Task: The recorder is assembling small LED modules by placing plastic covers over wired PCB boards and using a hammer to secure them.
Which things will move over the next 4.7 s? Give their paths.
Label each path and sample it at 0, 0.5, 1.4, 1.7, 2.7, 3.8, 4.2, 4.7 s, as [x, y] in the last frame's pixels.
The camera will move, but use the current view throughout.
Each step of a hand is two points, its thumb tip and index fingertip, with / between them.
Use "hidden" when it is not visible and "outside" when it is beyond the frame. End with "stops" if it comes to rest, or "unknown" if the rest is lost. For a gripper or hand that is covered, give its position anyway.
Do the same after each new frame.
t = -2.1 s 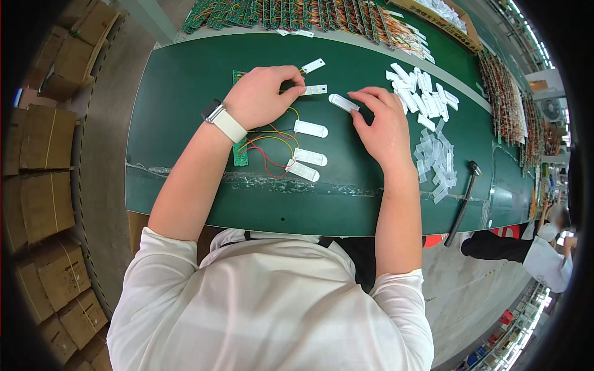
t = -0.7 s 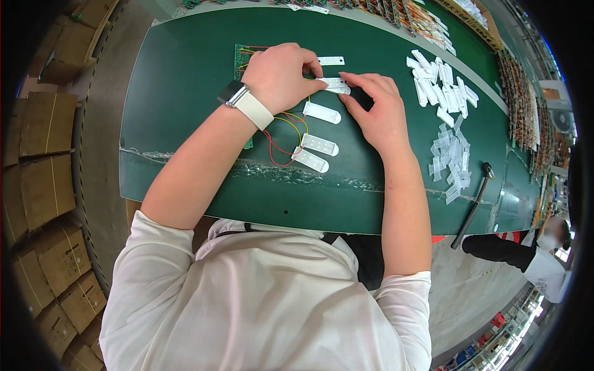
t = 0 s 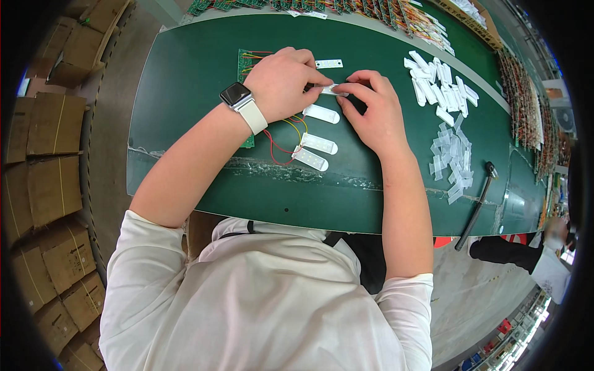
white plastic housing: [335, 90] [326, 88] [324, 87] [325, 87] [323, 88] [323, 87] [322, 87] [332, 90]
left hand: [315, 89]/[324, 82] [298, 89]/[296, 83] [304, 87]/[303, 77] [306, 87]/[310, 70] [305, 85]/[314, 65] [309, 96]/[315, 73] [309, 97]/[313, 71] [304, 97]/[316, 71]
right hand: [340, 100]/[340, 89] [332, 96]/[333, 91] [329, 93]/[327, 86] [328, 93]/[327, 87] [329, 93]/[329, 87] [329, 93]/[330, 87] [328, 93]/[329, 86] [340, 97]/[341, 83]

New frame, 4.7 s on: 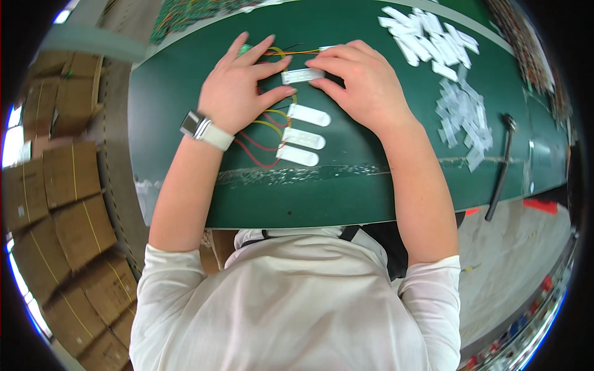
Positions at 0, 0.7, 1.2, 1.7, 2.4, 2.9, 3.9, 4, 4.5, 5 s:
clear plastic cover: hidden hidden [459, 76] [401, 112] [365, 117] [308, 72] stops
black-handled hammer: [502, 167] [502, 167] [502, 167] [502, 167] [502, 167] [502, 167] [502, 167] [502, 167] [502, 167] [515, 182]
left hand: [283, 90]/[286, 59] [281, 89]/[281, 58] [288, 88]/[286, 56] [300, 90]/[293, 58] [305, 88]/[297, 58] [303, 89]/[297, 58] [302, 89]/[296, 57] [301, 88]/[295, 56] [281, 87]/[280, 56] [295, 84]/[291, 54]
right hand: [318, 79]/[314, 64] [472, 93]/[474, 81] [459, 88]/[463, 78] [414, 118]/[412, 112] [383, 125]/[373, 113] [322, 80]/[314, 64] [315, 81]/[311, 66] [316, 81]/[311, 65] [489, 138]/[506, 127] [516, 189]/[509, 183]

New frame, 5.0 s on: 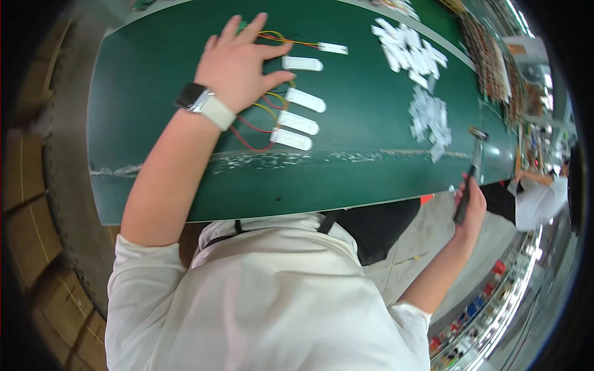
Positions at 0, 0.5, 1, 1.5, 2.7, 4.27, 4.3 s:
black-handled hammer: [471, 174] [371, 104] [352, 91] [431, 104] [462, 156] stops
white plastic housing: [419, 80] [419, 80] [419, 80] [419, 80] [419, 80] [353, 69] [353, 69]
right hand: [471, 180]/[463, 175] [368, 144]/[372, 124] [363, 129]/[370, 107] [412, 140]/[422, 121] [417, 95]/[424, 83] [349, 74]/[355, 43] [348, 76]/[352, 44]

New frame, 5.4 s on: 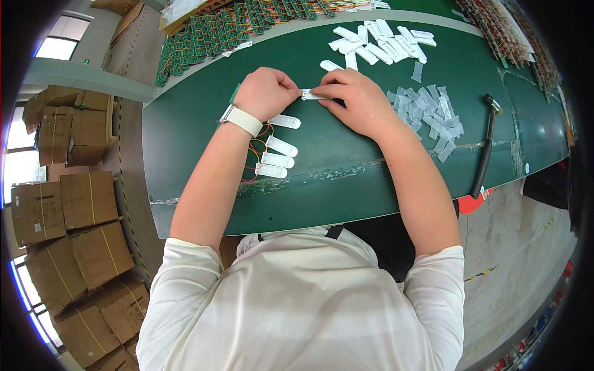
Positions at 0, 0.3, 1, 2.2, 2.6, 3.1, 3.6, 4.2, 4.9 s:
left hand: [298, 93]/[289, 93] [300, 93]/[290, 93] [291, 88]/[289, 84] [285, 82]/[286, 75] [287, 80]/[283, 80] [278, 93]/[285, 82] [286, 95]/[288, 92] [287, 89]/[294, 88] [297, 103]/[304, 88]

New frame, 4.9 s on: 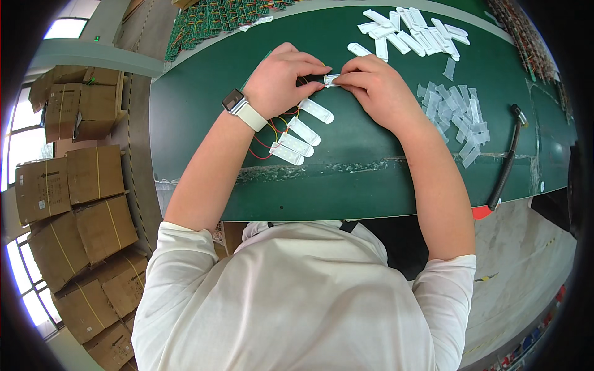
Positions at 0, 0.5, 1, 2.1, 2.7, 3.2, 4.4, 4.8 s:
green circuit board with wired LED modules: [277, 121] [274, 118] [275, 125] [273, 125] [278, 122] [235, 103] stops
white plastic housing: [334, 81] [332, 80] [331, 78] [337, 78] [339, 76] [348, 78] stops
left hand: [318, 85]/[327, 70] [316, 87]/[330, 68] [316, 85]/[322, 66] [325, 91]/[328, 65] [330, 94]/[333, 62] [333, 93]/[335, 62] unknown
right hand: [348, 85]/[339, 81] [345, 86]/[337, 81] [344, 86]/[334, 81] [347, 86]/[339, 80] [348, 87]/[342, 80] [438, 64]/[441, 53] [355, 81]/[357, 62] [347, 83]/[349, 66]

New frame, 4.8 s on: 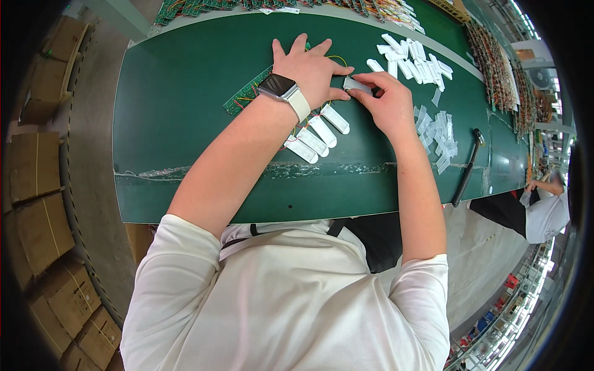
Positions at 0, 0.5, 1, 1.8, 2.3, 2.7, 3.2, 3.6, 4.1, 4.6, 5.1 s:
green circuit board with wired LED modules: [260, 83] [260, 83] [260, 83] [260, 83] [260, 83] [260, 83] [260, 83] [278, 93] [186, 69] [146, 82] [153, 77]
white plastic housing: [335, 119] [335, 119] [335, 119] [335, 119] [335, 119] [335, 119] [335, 119] [325, 117] [236, 48] [177, 58] [181, 57]
clear plastic cover: [334, 118] [334, 118] [334, 118] [334, 118] [334, 118] [334, 118] [334, 118] [324, 116] [235, 48] [177, 58] [181, 57]
black-handled hammer: [469, 167] [469, 167] [457, 161] [433, 149] [382, 123] [396, 130] [491, 211] [471, 238] [469, 236] [503, 210] [490, 167]
white plastic housing: [357, 86] [356, 87] [355, 87] [355, 87] [355, 87] [355, 87] [355, 87] [352, 81] [243, 28] [183, 36] [190, 31]
clear plastic cover: [357, 84] [355, 85] [354, 86] [354, 86] [354, 86] [354, 86] [354, 86] [351, 81] [242, 29] [183, 36] [190, 31]
right hand: [352, 91]/[356, 77] [351, 93]/[352, 79] [452, 130]/[467, 126] [432, 173]/[424, 163] [397, 154]/[399, 141] [412, 161]/[415, 147] [477, 202]/[468, 211] [462, 225]/[452, 237] [461, 224]/[451, 237] [497, 194]/[486, 202] [480, 152]/[470, 165]

